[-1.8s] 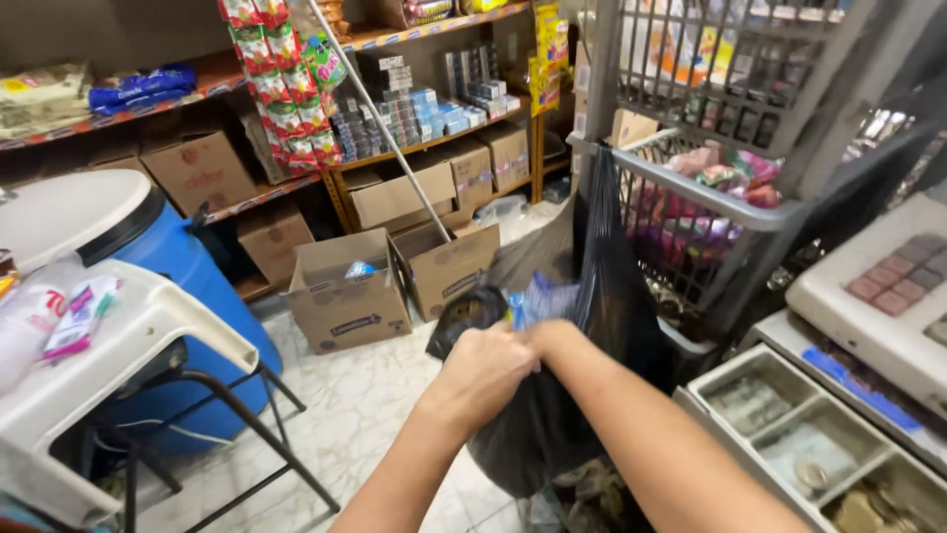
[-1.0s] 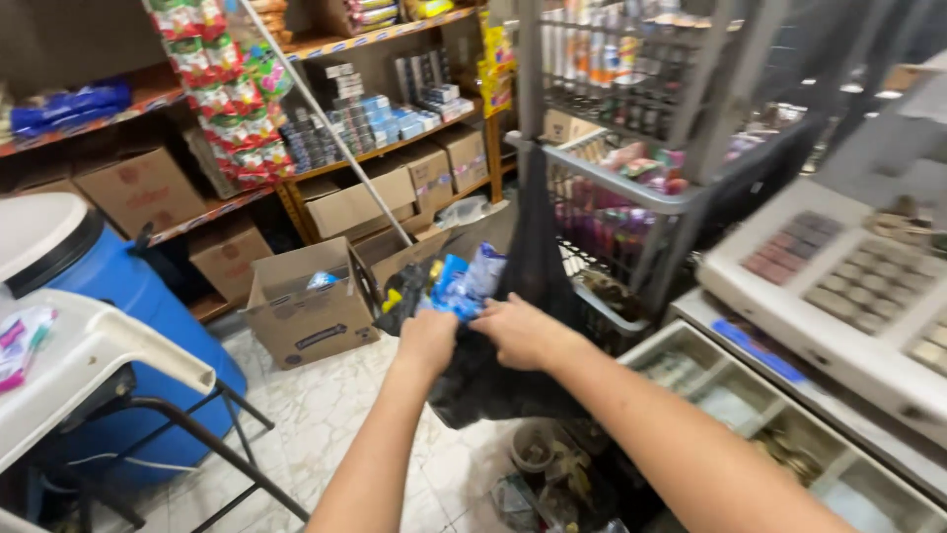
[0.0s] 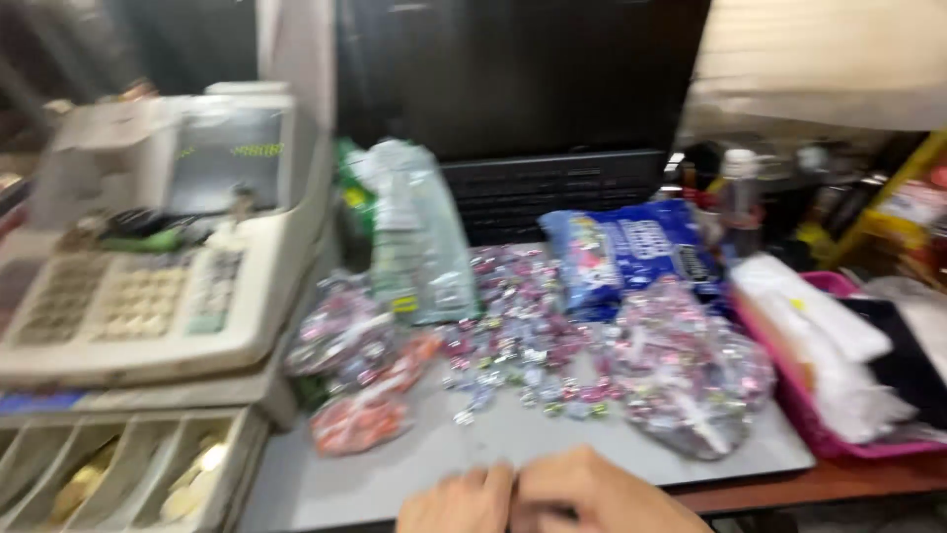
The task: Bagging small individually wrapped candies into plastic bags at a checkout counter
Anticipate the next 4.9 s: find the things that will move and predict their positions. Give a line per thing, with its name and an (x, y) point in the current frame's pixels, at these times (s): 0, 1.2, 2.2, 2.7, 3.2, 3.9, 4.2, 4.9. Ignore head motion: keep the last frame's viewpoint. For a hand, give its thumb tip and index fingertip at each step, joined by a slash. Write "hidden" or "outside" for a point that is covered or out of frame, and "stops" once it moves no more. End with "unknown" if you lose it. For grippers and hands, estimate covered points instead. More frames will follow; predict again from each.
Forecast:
green and clear candy package: (414, 234) (471, 220) stops
small clear plastic bag: hidden hidden hidden hidden outside outside outside (583, 379)
left hand: (513, 497)/(497, 487) (601, 378)/(570, 338) (703, 489)/(681, 396) (706, 442)/(716, 412) outside outside outside (590, 338)/(576, 340)
right hand: (511, 520)/(545, 532) (505, 229)/(517, 229) (706, 438)/(685, 388) (826, 467)/(814, 439) outside outside outside (594, 366)/(590, 305)

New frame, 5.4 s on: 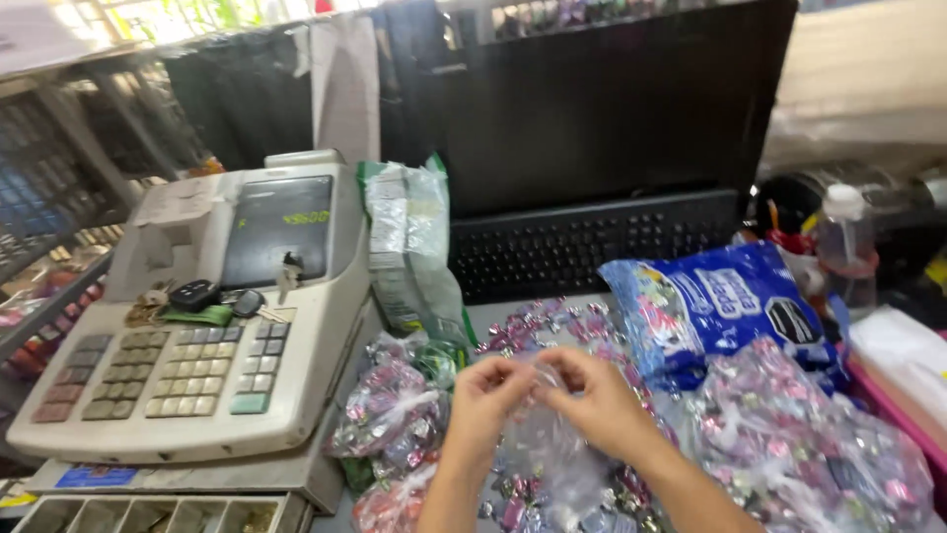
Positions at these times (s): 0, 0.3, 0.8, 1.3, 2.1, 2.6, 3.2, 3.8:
small clear plastic bag: (545, 437) (552, 409) (523, 382) (539, 367) (549, 373) (550, 369) (554, 373) (538, 371)
left hand: (533, 375)/(526, 381) (527, 377)/(516, 361) (486, 358)/(467, 360) (481, 358)/(462, 361) (510, 380)/(501, 398) (507, 366)/(536, 363) (545, 384)/(541, 326) (539, 368)/(510, 312)
right hand: (534, 394)/(531, 359) (563, 363)/(557, 345) (572, 370)/(554, 369) (601, 348)/(611, 320) (593, 346)/(607, 340) (597, 407)/(595, 401) (588, 353)/(579, 322) (697, 431)/(644, 404)

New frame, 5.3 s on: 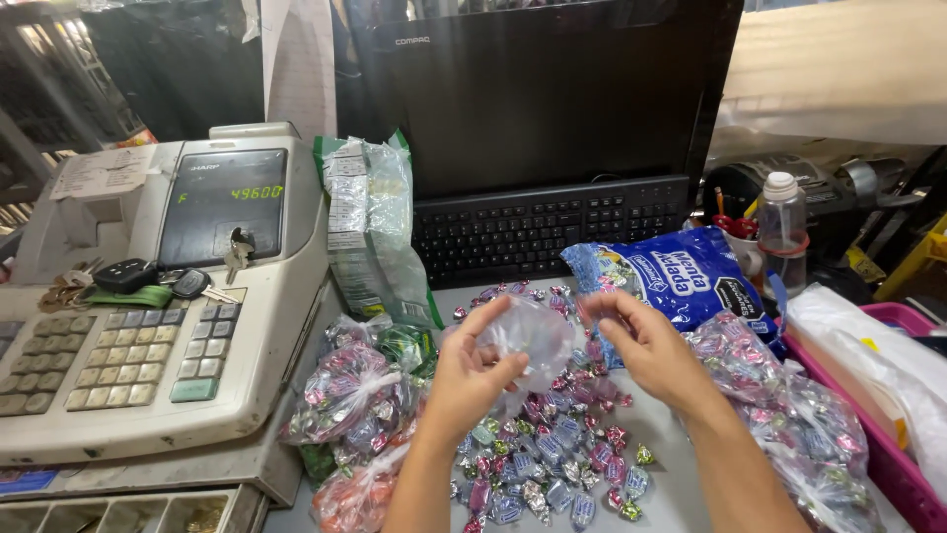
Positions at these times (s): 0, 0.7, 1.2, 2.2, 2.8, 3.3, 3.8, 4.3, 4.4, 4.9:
small clear plastic bag: (530, 343) (528, 350) (523, 352) (514, 352) (517, 346) (522, 348) (504, 328) stops
left hand: (526, 361)/(505, 298) (526, 361)/(501, 297) (543, 371)/(523, 301) (528, 358)/(503, 290) (515, 354)/(489, 297) (526, 361)/(502, 296) (494, 335)/(461, 277) (491, 339)/(457, 289) (499, 344)/(465, 292) (488, 336)/(453, 275)
right hand: (598, 333)/(581, 316) (610, 396)/(612, 381) (546, 355)/(544, 342) (530, 337)/(532, 327) (601, 416)/(586, 389) (564, 362)/(568, 343) (601, 420)/(584, 396) (599, 389)/(595, 386) (587, 366)/(585, 356) (581, 297)/(566, 282)

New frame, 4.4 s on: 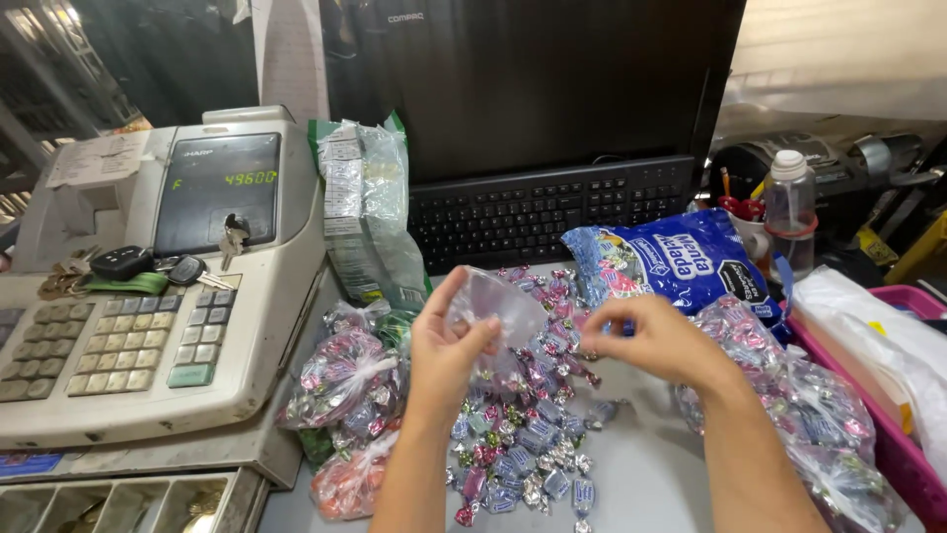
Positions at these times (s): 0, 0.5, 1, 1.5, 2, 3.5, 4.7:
small clear plastic bag: (494, 323) (494, 318) (451, 297) (491, 315) (470, 322) (453, 307) (451, 311)
left hand: (494, 329)/(461, 277) (482, 321)/(447, 260) (446, 301)/(399, 250) (488, 324)/(451, 264) (484, 321)/(442, 256) (449, 304)/(397, 251) (462, 306)/(405, 244)
right hand: (583, 351)/(582, 341) (578, 282)/(563, 267) (502, 305)/(504, 301) (510, 260)/(499, 251) (477, 303)/(456, 251) (507, 293)/(491, 285) (468, 264)/(473, 236)

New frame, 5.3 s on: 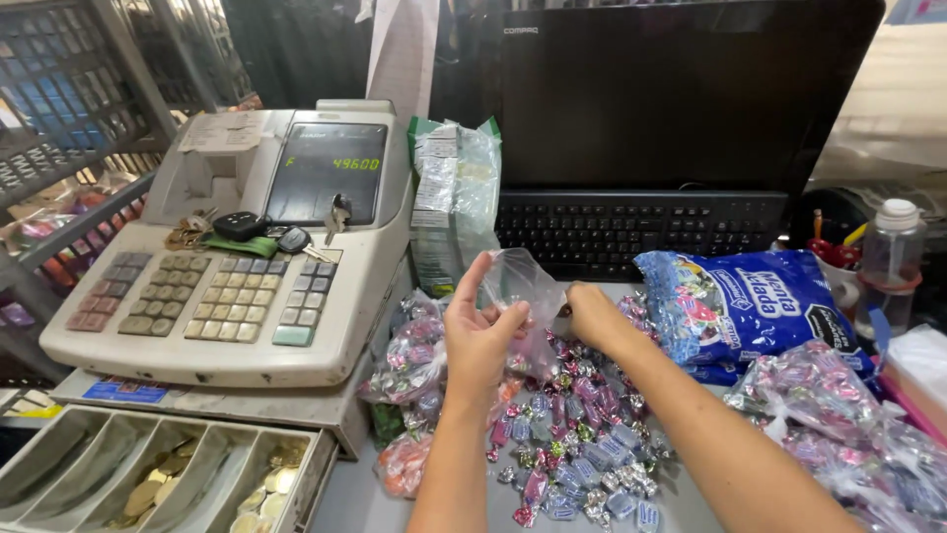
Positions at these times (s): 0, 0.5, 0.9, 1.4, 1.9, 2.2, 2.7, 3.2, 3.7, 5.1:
small clear plastic bag: (524, 308) (524, 314) (497, 297) (517, 302) (480, 288) (498, 294) (522, 307) (529, 311) (529, 313) (511, 303)
left hand: (527, 303)/(477, 245) (533, 306)/(484, 247) (498, 296)/(442, 248) (522, 305)/(471, 247) (479, 289)/(415, 248) (497, 295)/(436, 251) (526, 311)/(474, 255) (534, 320)/(490, 261) (537, 318)/(488, 259) (516, 307)/(459, 254)
right hand: (565, 326)/(564, 323) (518, 258)/(520, 238) (557, 362)/(546, 352) (577, 273)/(576, 248) (528, 354)/(520, 321) (541, 346)/(537, 343) (597, 268)/(594, 262) (555, 283)/(549, 261) (552, 251)/(552, 220) (534, 355)/(539, 333)

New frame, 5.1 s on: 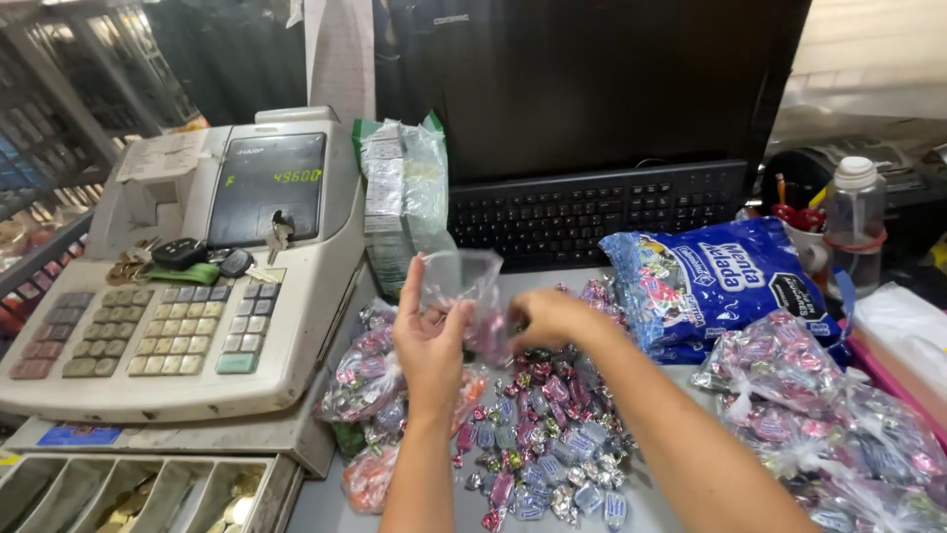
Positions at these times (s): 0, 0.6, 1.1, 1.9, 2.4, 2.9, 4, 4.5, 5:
small clear plastic bag: (468, 302) (489, 311) (497, 310) (491, 299) (491, 305) (495, 305) stops
left hand: (473, 306)/(409, 257) (494, 317)/(440, 265) (503, 319)/(452, 264) (488, 317)/(438, 267) (476, 311)/(443, 273) (488, 318)/(442, 266) (499, 318)/(450, 263) (502, 319)/(455, 265) (500, 322)/(455, 270)
right hand: (506, 349)/(511, 326) (548, 307)/(548, 299) (502, 276)/(519, 258) (526, 255)/(530, 257) (537, 276)/(537, 272) (554, 304)/(555, 279) (556, 297)/(545, 289) (510, 256)/(527, 239) (578, 303)/(574, 294)

